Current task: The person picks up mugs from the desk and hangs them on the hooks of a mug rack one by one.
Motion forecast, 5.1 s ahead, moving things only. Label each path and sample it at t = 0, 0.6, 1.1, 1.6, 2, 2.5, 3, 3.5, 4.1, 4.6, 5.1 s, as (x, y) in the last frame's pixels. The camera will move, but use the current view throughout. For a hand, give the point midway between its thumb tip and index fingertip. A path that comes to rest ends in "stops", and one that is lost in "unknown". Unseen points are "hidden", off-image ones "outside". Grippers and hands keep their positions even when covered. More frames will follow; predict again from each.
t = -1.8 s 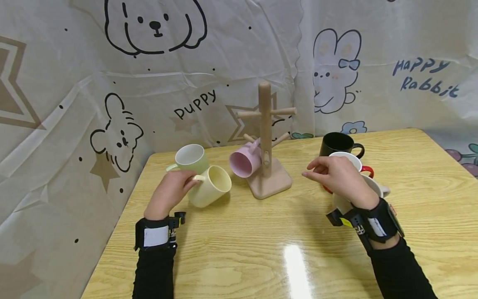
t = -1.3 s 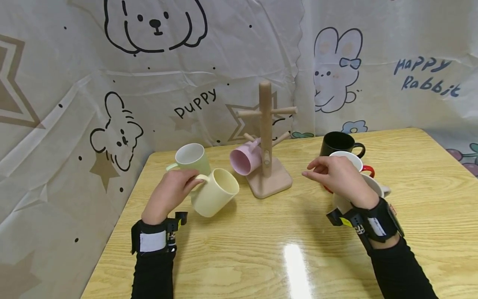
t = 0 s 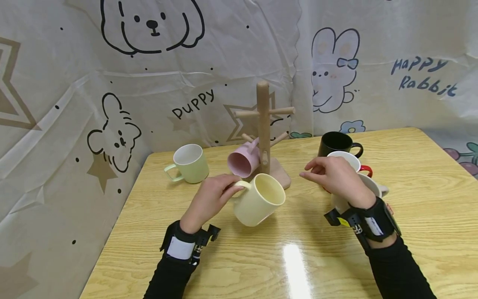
pale yellow mug: (259, 200) (271, 207) (270, 204) (271, 199) (274, 199) (275, 198) (282, 191) (284, 179) (280, 182) (280, 180) (280, 177)
left hand: (238, 184) (246, 191) (245, 188) (244, 182) (246, 184) (247, 185) (229, 180) (225, 180) (227, 184) stops
right hand: (297, 173) (297, 173) (279, 169) (267, 178) (265, 181) (268, 181) (273, 175) (281, 165) (277, 171) (277, 168) (281, 167)

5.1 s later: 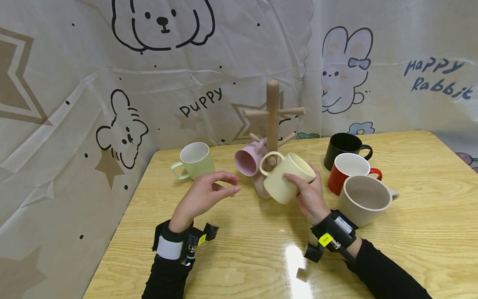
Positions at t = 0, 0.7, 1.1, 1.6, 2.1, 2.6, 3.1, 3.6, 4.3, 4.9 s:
pale yellow mug: (288, 178) (285, 176) (282, 176) (279, 177) stops
left hand: (235, 184) (234, 184) (235, 185) (233, 185) (234, 186) (234, 186) (235, 187) (235, 187) (224, 181) (216, 184)
right hand: (289, 167) (286, 168) (285, 170) (282, 173) (282, 173) (282, 173) (284, 173) (305, 157) (341, 135) (307, 168)

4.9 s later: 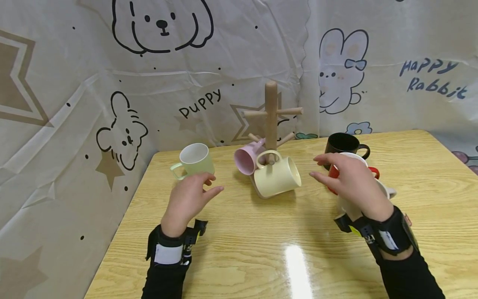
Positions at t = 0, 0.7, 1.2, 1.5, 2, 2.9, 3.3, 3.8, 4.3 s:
pale yellow mug: (277, 177) (277, 177) (277, 177) (277, 177) (277, 177) (274, 176) (258, 170) (256, 166) (252, 160)
pink mug: (248, 158) (248, 158) (248, 158) (248, 158) (248, 158) (247, 156) (274, 145) (287, 151) (292, 155)
left hand: (216, 184) (217, 188) (218, 190) (219, 190) (217, 190) (219, 192) stops
right hand: (305, 167) (302, 175) (299, 133) (273, 87) (254, 95) (258, 99) (260, 95) (267, 97) (266, 96)

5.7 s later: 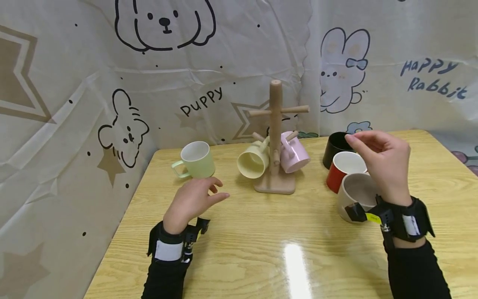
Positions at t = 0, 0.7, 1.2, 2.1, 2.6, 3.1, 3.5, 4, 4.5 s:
right hand: (340, 137) (332, 148) (333, 150) (335, 150) (335, 151) (334, 153) stops

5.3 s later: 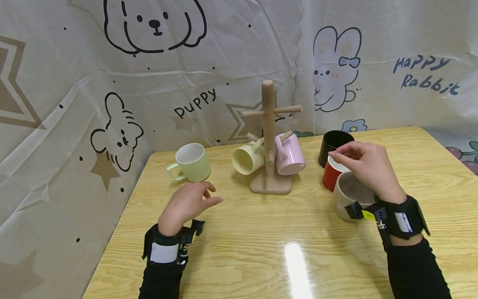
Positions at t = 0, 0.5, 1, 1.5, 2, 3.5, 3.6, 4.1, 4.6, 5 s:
light green ribbed mug: (193, 162) (193, 162) (193, 162) (193, 162) (191, 162) (257, 178) (266, 178) (288, 175) (290, 180) (291, 184)
left hand: (213, 194) (207, 192) (167, 163) (171, 172) (171, 163) (222, 168) (230, 168) (249, 168) (251, 172) (252, 174)
right hand: (324, 155) (325, 155) (326, 155) (323, 157) (321, 158) (321, 159) (320, 159) (323, 158) (321, 156) (300, 159)

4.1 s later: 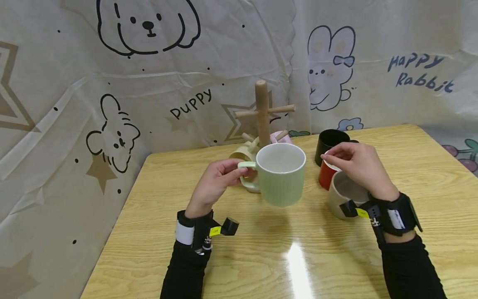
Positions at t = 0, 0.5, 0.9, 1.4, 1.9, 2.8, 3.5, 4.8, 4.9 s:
light green ribbed mug: (280, 174) (283, 180) (283, 184) (283, 184) (281, 184) (285, 185) (285, 181) (279, 179) (278, 179)
left hand: (244, 168) (246, 172) (247, 174) (246, 174) (245, 175) (221, 170) stops
right hand: (317, 157) (316, 155) (293, 158) (278, 166) (274, 172) (282, 178) (282, 174) (277, 175) (276, 176)

